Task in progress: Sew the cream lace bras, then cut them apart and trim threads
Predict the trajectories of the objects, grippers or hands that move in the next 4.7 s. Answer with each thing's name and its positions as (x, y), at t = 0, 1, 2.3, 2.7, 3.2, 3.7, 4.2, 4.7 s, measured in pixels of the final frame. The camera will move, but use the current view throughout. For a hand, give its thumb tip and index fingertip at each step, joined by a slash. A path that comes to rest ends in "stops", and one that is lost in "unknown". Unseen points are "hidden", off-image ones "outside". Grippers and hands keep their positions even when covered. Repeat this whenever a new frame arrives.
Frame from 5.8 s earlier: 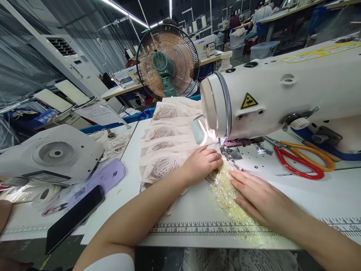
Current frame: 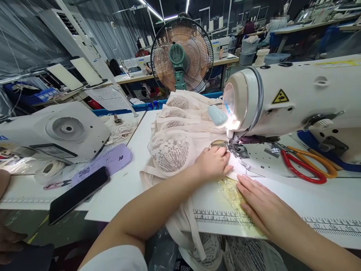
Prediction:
cream lace bra: (178, 160) (178, 158) (180, 157) (186, 165) (195, 193) (184, 187) (190, 172) (184, 178)
left hand: (233, 168)/(228, 156) (229, 174)/(229, 170) (222, 155)/(222, 152) (192, 168)/(197, 156) (170, 173)/(173, 171) (165, 156)/(165, 158) (224, 138)/(219, 141) (227, 172)/(229, 162)
right hand: (242, 203)/(234, 188) (245, 197)/(234, 186) (244, 198)/(232, 188) (195, 232)/(193, 214) (282, 241)/(272, 248) (246, 176)/(239, 181) (223, 181)/(218, 169) (228, 188)/(222, 175)

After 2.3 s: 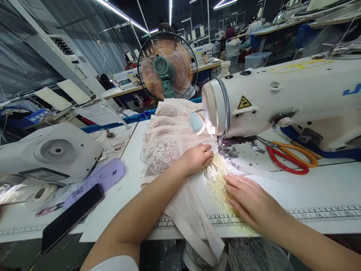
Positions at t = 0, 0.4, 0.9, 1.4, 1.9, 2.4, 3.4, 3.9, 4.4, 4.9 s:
cream lace bra: (172, 166) (178, 175) (180, 210) (176, 197) (183, 179) (177, 187) (180, 179) (178, 179) (177, 176) (173, 167)
left hand: (212, 159)/(213, 155) (183, 175)/(188, 163) (157, 184)/(162, 182) (156, 167)/(157, 169) (213, 142)/(210, 145) (218, 175)/(220, 164) (220, 167)/(216, 160) (220, 166)/(216, 159) (220, 163)/(214, 163) (216, 173)/(223, 168)
right hand: (234, 199)/(223, 190) (191, 241)/(188, 222) (263, 239)/(258, 247) (234, 177)/(229, 183) (215, 184)/(210, 172) (220, 190)/(214, 178) (233, 191)/(227, 178) (232, 190)/(226, 177) (229, 186)/(223, 171) (232, 189)/(223, 172)

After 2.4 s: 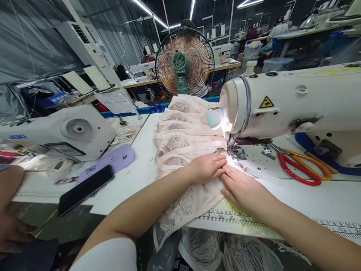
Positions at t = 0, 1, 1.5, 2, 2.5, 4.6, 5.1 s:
cream lace bra: (183, 177) (186, 171) (184, 171) (183, 168) (180, 159) (193, 140) (183, 130)
left hand: (224, 172)/(227, 163) (227, 165)/(223, 158) (227, 164)/(223, 158) (227, 161)/(220, 160) (223, 169)/(229, 166) (186, 159)/(186, 148) (191, 194)/(194, 183)
right hand: (224, 187)/(219, 175) (237, 188)/(233, 176) (237, 187)/(232, 176) (235, 184)/(229, 169) (236, 187)/(229, 170) unknown

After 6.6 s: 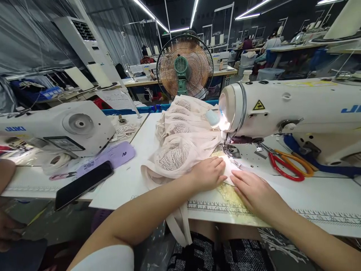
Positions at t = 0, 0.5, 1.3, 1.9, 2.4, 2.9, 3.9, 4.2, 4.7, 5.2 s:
cream lace bra: (179, 162) (179, 157) (179, 158) (179, 158) (180, 157) (180, 156) (180, 154) (183, 156) (189, 189) (192, 173)
left hand: (227, 178)/(225, 163) (227, 169)/(225, 162) (228, 168)/(223, 160) (221, 169)/(224, 167) (218, 174)/(223, 167) (220, 173)/(222, 165) (215, 159)/(217, 153) (207, 160)/(207, 159) (177, 159)/(176, 153) (166, 154)/(165, 154)
right hand: (234, 186)/(229, 180) (237, 190)/(228, 182) (236, 192)/(227, 183) (236, 191)/(227, 181) (238, 191)/(228, 181) (238, 190)/(228, 181) (235, 193)/(225, 185) (168, 234)/(172, 204) (237, 231)/(225, 230) (233, 175)/(224, 179)

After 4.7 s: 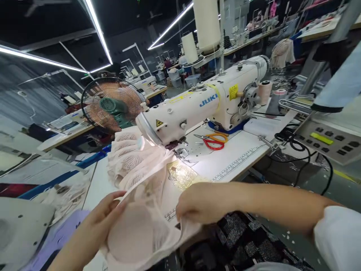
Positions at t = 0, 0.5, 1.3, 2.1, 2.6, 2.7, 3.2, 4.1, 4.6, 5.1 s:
cream lace bra: (144, 215) (154, 196) (160, 189) (154, 192) (154, 187) (153, 187) (151, 189) (149, 184) (144, 186) (138, 181)
left hand: (125, 196)/(129, 190) (122, 196)/(122, 197) (166, 158)/(166, 160) (180, 175)/(177, 173) (181, 173)/(179, 166) (181, 171)/(178, 164) (182, 170)/(177, 165) (178, 168)/(175, 161) (178, 173)/(181, 169) (174, 167)/(177, 164)
right hand: (188, 217)/(181, 224) (185, 175)/(181, 182) (182, 170)/(180, 170) (184, 180)/(181, 182) (185, 180)/(181, 180) (185, 179)/(181, 178) (185, 175)/(181, 177) (187, 171)/(184, 171) (188, 172)/(182, 169) (185, 170)/(181, 171)

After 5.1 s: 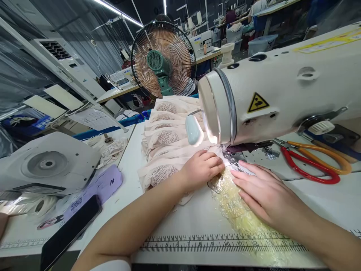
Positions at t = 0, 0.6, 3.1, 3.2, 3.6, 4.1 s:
cream lace bra: (169, 169) (172, 163) outside (169, 258) (172, 255) outside
red and orange handled scissors: (310, 160) (310, 160) hidden outside outside hidden
left hand: (220, 171)/(224, 167) (212, 156)/(217, 153) (170, 257)/(179, 248) (133, 226)/(139, 212) (126, 227)/(124, 219) outside
right hand: (242, 189)/(231, 182) (253, 180)/(245, 180) unknown

